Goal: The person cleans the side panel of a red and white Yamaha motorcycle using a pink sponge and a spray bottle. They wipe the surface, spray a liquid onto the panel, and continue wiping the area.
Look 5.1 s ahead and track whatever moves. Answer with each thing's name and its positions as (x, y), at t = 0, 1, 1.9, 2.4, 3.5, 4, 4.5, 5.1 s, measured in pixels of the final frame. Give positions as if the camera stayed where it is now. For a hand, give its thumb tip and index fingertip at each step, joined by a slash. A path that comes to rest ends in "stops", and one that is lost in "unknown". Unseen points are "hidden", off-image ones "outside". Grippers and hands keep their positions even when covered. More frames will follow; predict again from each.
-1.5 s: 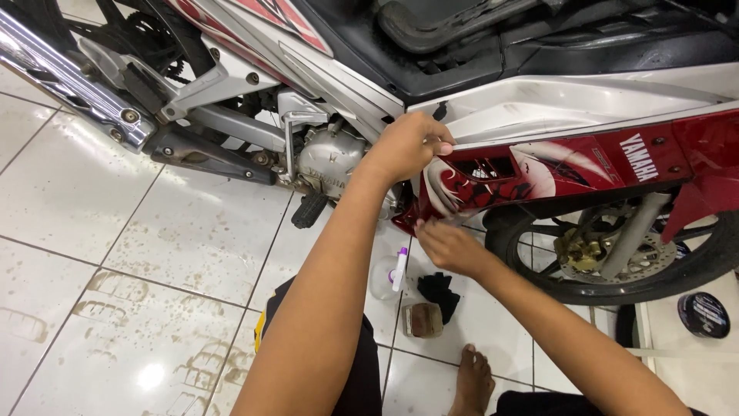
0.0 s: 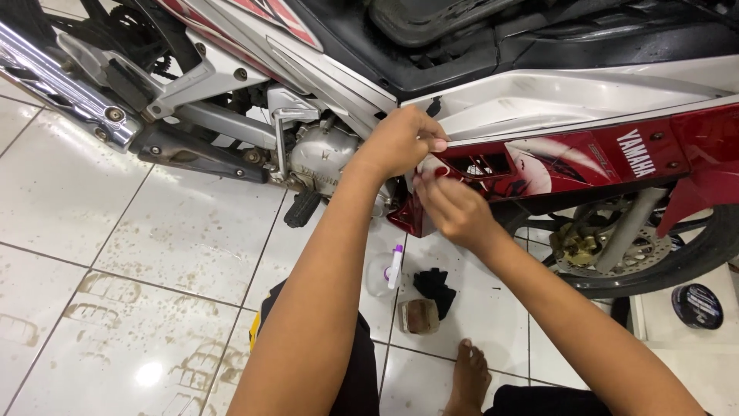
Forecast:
pink sponge: (419, 181) (425, 194) (466, 192) (472, 176) (451, 168) (461, 174) (485, 195) (480, 187)
right hand: (419, 190)/(416, 187) (427, 204)/(426, 204) (467, 203)/(460, 198) (479, 179)/(472, 175) (453, 173)/(457, 178) (467, 180)/(473, 190) (481, 207)/(484, 211) (480, 194)/(478, 195)

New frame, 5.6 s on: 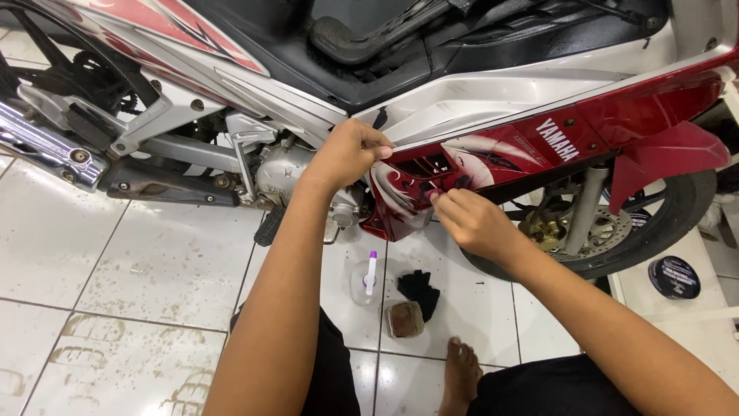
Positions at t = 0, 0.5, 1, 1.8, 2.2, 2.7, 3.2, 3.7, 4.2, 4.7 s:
pink sponge: (433, 195) (463, 177) (456, 193) (468, 184) (478, 178) (485, 172) (450, 192) (429, 201) (413, 190) (389, 204)
right hand: (434, 201)/(437, 207) (459, 189)/(459, 187) (454, 202)/(460, 208) (465, 187)/(467, 194) (475, 184)/(476, 189) (481, 177)/(482, 181) (449, 202)/(453, 207) (425, 211)/(430, 216) (411, 197)/(419, 205) (389, 213)/(396, 221)

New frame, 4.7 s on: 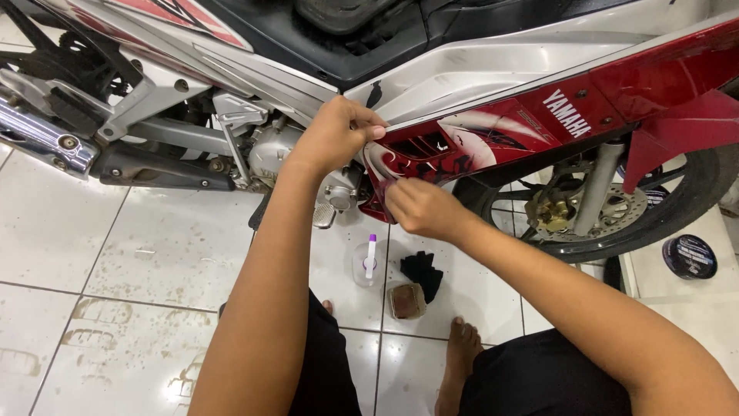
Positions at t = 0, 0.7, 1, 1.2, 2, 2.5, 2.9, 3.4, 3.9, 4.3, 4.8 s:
pink sponge: (387, 185) (398, 231) (402, 248) (420, 242) (409, 298) hidden hidden hidden (402, 306) (410, 305) (410, 305)
left hand: (384, 132)/(387, 130) (386, 133)/(388, 132) (386, 131)/(390, 134) (385, 133)/(387, 138) (440, 276)/(428, 298) (407, 324)/(377, 286) (410, 320)/(410, 285) (411, 319)/(408, 284) (409, 318)/(399, 283) (363, 300)/(365, 295) (355, 266)/(356, 267)
right hand: (386, 195)/(394, 203) (378, 205)/(382, 208) (387, 237)/(395, 246) (406, 232)/(404, 228) (408, 283)/(405, 285) (398, 302)/(404, 308) (409, 316)/(411, 314) (405, 308)/(402, 308) (411, 305)/(409, 306) (393, 274)/(394, 252) (367, 272)/(366, 236)

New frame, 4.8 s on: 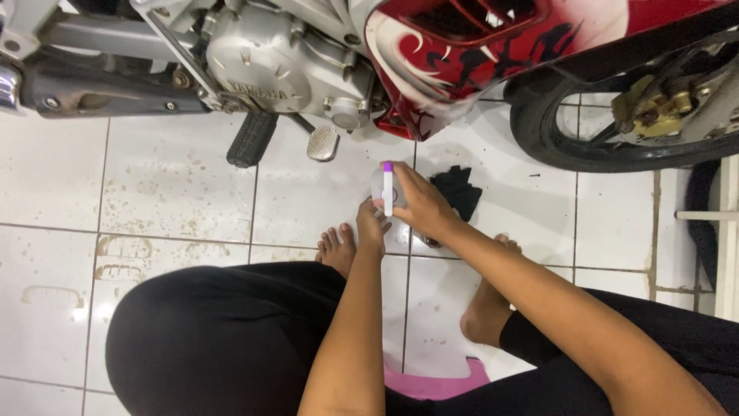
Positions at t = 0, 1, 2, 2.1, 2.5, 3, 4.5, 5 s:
white spray bottle with purple nozzle: (388, 193) (482, 185) (572, 241) (574, 247) (569, 246) (584, 242) (481, 249) (476, 256)
left hand: (371, 198)/(373, 195) (482, 177)/(473, 172) (579, 305)/(530, 231) (580, 307)/(526, 234) (584, 308)/(526, 231) (595, 306)/(539, 229) (520, 307)/(463, 247) (537, 319)/(473, 260)
right hand: (385, 206)/(381, 163) (489, 175)/(517, 119) (670, 215)/(639, 178) (662, 221)/(644, 235) (658, 209)/(644, 234) (688, 202)/(660, 198) (478, 204)/(474, 211) (467, 198)/(462, 216)

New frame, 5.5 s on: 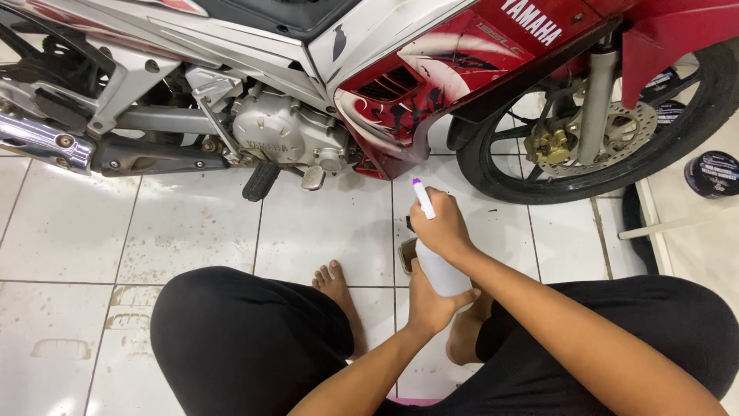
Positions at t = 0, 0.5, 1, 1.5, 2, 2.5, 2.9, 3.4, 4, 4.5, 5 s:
white spray bottle with purple nozzle: (436, 252) (431, 243) (367, 206) (349, 212) (353, 218) (363, 229) stops
left hand: (480, 291)/(432, 258) (465, 278)/(422, 243) (405, 234)/(368, 205) (373, 229)/(338, 205) (372, 231)/(346, 212) (357, 274)/(348, 269) (428, 278)/(407, 242) (414, 266)/(407, 233) stops
right hand: (424, 203)/(422, 217) (416, 194)/(412, 204) (364, 194)/(356, 181) (339, 199)/(343, 189) (340, 217)/(348, 198) (402, 228)/(417, 225) (415, 257)/(418, 263) stops

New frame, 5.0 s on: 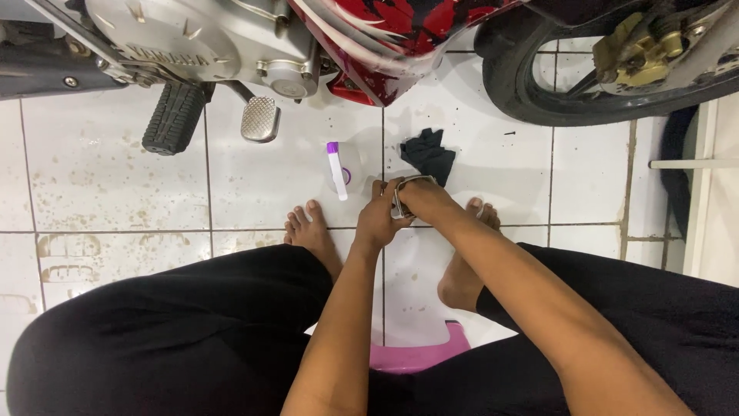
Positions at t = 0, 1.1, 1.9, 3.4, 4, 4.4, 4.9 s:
pink sponge: hidden hidden (410, 201) outside outside outside outside
left hand: (411, 221)/(404, 181) (411, 219)/(406, 182) (411, 220)/(401, 179) outside outside outside outside
right hand: (409, 201)/(410, 210) (412, 202)/(409, 209) (422, 207)/(412, 198) outside outside outside outside

